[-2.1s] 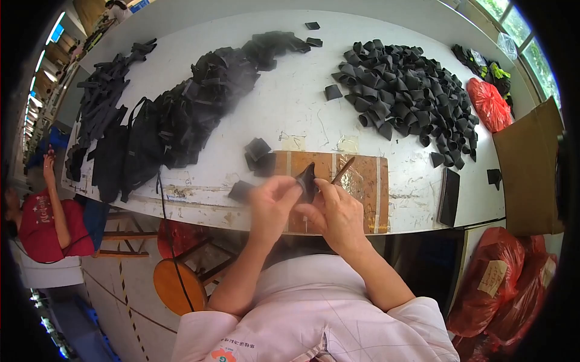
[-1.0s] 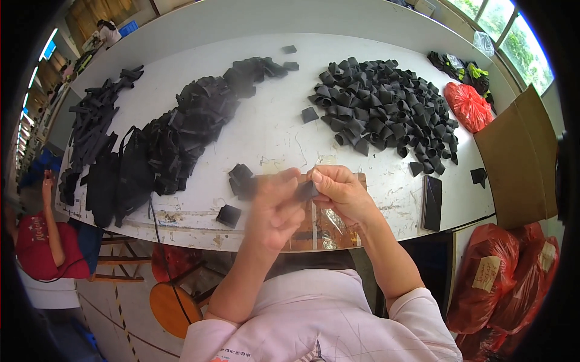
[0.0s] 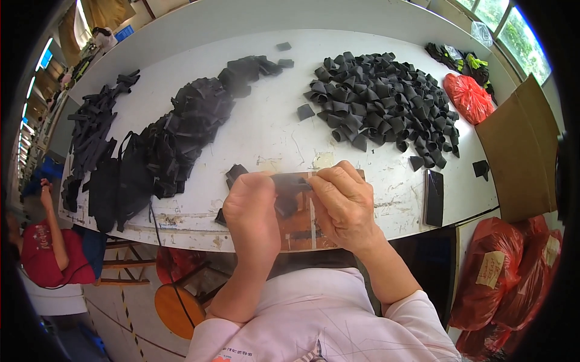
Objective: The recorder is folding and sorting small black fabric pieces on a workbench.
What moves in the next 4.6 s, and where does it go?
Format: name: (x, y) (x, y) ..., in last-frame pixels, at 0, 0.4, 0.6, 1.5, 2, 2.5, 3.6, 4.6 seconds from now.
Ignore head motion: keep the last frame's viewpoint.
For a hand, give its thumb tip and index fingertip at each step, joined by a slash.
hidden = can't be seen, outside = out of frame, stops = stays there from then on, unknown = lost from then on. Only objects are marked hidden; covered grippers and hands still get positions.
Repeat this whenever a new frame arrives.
small black fabric piece: (290, 184) (305, 188) (307, 182) (294, 183) (370, 82) hidden hidden hidden
small black fabric piece: (286, 206) hidden hidden hidden (287, 202) (302, 233) (317, 218) (315, 225)
left hand: (264, 182)/(269, 177) (290, 181)/(292, 169) (296, 185)/(295, 180) (291, 182)/(290, 167) (281, 203)/(273, 197) (293, 225)/(288, 221) (305, 221)/(304, 220) (313, 230)/(308, 218)
right hand: (316, 191)/(310, 178) (312, 203)/(313, 185) (306, 195)/(308, 179) (304, 195)/(308, 184) (355, 143)/(345, 151) (302, 220)/(298, 223) (314, 222)/(323, 202) (327, 216)/(320, 222)

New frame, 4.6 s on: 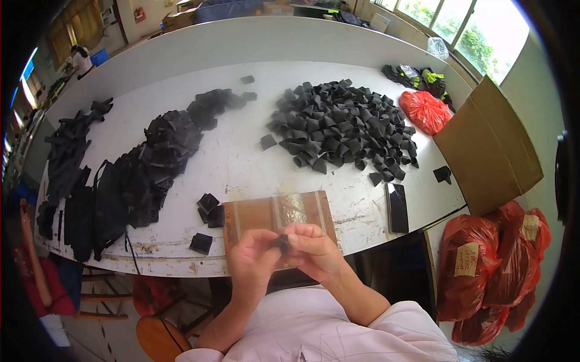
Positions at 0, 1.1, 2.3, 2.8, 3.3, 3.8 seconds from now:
small black fabric piece: (282, 243) (268, 218) (262, 211) (270, 211) (296, 186) (304, 224)
left hand: (281, 247)/(274, 236) (256, 212)/(258, 207) (257, 207)/(257, 199) (268, 215)/(265, 210) (262, 222)/(254, 209) (285, 220)/(285, 217)
right hand: (291, 232)/(286, 238) (274, 202)/(275, 221) (273, 221)/(273, 206) (282, 221)/(284, 211) (302, 194)/(292, 198) (313, 208)/(308, 198)

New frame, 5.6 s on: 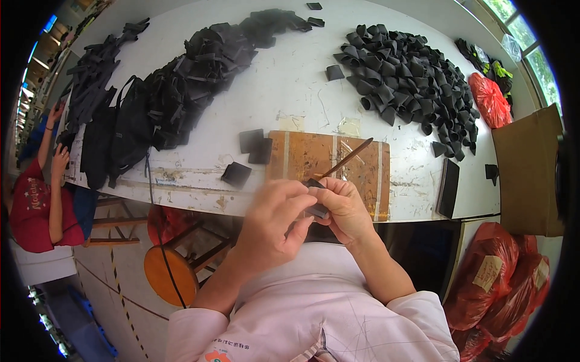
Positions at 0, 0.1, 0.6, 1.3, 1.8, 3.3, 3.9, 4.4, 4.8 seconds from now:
small black fabric piece: (316, 197) (318, 200) (318, 203) (322, 195) (333, 197) (341, 149) (333, 154) (464, 70) hidden
left hand: (303, 220)/(311, 202) (307, 220)/(315, 206) (307, 212)/(307, 210) (312, 193)/(309, 185) (323, 194)/(325, 189) (327, 132)/(323, 131) (312, 144)/(317, 146) (250, 139)/(245, 137) (257, 143)/(256, 139)
right hand: (312, 187)/(317, 198) (311, 190)/(316, 200) (324, 192)/(322, 198) (331, 199)/(334, 195) (345, 191)/(342, 204) (341, 164)/(356, 144) (349, 159)/(354, 148) (410, 110)/(383, 113) (304, 196)/(303, 194)

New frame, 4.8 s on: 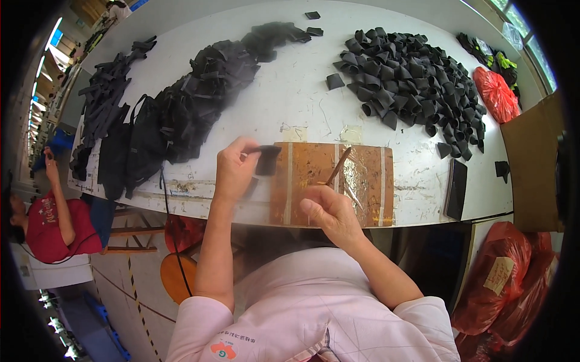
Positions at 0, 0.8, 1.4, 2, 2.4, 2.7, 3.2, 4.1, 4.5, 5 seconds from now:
small black fabric piece: (260, 149) (311, 186) (323, 200) (337, 157) (345, 159) (334, 146) (327, 155) (339, 194) (355, 187) hidden
small black fabric piece: (266, 164) (266, 164) (266, 164) (266, 164) (266, 164) (266, 164) (266, 164) (266, 164) (266, 164) (273, 154)
left hand: (260, 154)/(259, 151) (304, 193)/(304, 193) (306, 200)/(308, 185) (314, 162)/(324, 140) (336, 157)/(331, 125) (291, 141)/(302, 140) (292, 154)/(296, 148) (326, 208)/(322, 208) (304, 195)/(297, 190) (266, 158)/(262, 157)
right hand: (302, 202)/(304, 201) (311, 207)/(322, 193) (324, 193)/(323, 194) (345, 133)/(342, 158) (341, 164)/(350, 143) (330, 169)/(341, 152) (345, 162)/(349, 159) (337, 213)/(345, 205) (375, 185)/(377, 179) (320, 207)/(324, 199)

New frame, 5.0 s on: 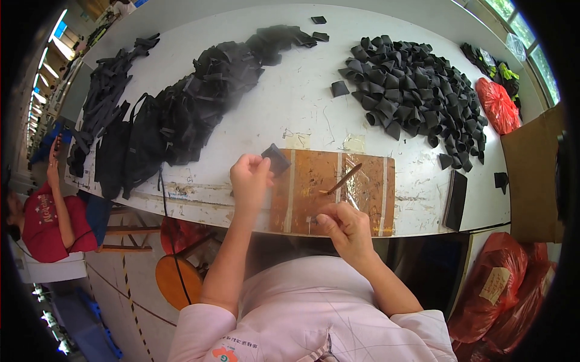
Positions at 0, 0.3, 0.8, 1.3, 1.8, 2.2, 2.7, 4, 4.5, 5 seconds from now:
small black fabric piece: (275, 160) (317, 205) (332, 247) (327, 229) (331, 210) (342, 210) (344, 176) hidden hidden hidden
small black fabric piece: (243, 193) (243, 193) (243, 193) (243, 193) (243, 193) (243, 193) (243, 193) (242, 190) (307, 223) (322, 215)
left hand: (269, 165)/(265, 163) (306, 211)/(308, 203) (328, 234)/(329, 231) (324, 227)/(322, 225) (323, 208)/(321, 199) (331, 200)/(332, 188) (325, 167)/(326, 150) (229, 192)/(227, 189) (297, 213)/(301, 213) (307, 214)/(311, 211)
right hand: (323, 217)/(327, 209) (327, 206)/(321, 206) (337, 241)/(341, 241) (339, 215)/(348, 204) (340, 205)/(340, 202) (355, 194)/(346, 206) (349, 160)/(344, 172) (358, 189)/(347, 193) (313, 220)/(303, 208) (330, 206)/(319, 208)

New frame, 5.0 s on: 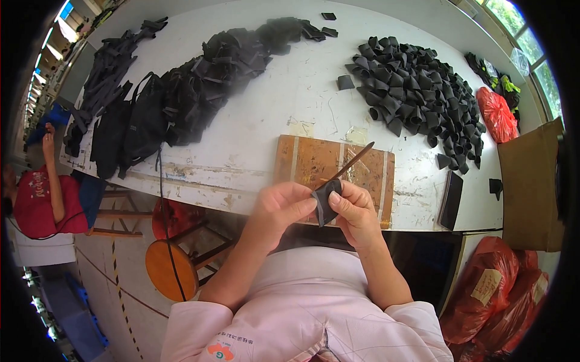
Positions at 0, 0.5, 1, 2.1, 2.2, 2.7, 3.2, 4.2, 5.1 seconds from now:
small black fabric piece: (326, 200) (327, 199) (336, 199) (355, 142) (352, 144) (350, 149) (356, 155) hidden hidden
bunch of black fabric pieces: (185, 123) (185, 123) (185, 123) (185, 123) (185, 123) (185, 123) (185, 123) (188, 109) (260, 122)
left hand: (311, 199)/(315, 197) (325, 200)/(320, 200) (333, 198)/(336, 188) (322, 132)/(329, 133) (319, 136)/(325, 137) (358, 156)/(357, 133) (361, 157)/(360, 150) (208, 123)/(189, 108) (244, 161)/(240, 141)
right hand: (334, 193)/(323, 194) (329, 204)/(334, 199) (350, 191)/(347, 201) (347, 167)/(361, 149) (354, 164)/(361, 153) (365, 165)/(367, 158) (363, 161)/(366, 157) (366, 164)/(369, 159) (362, 165)/(363, 164)

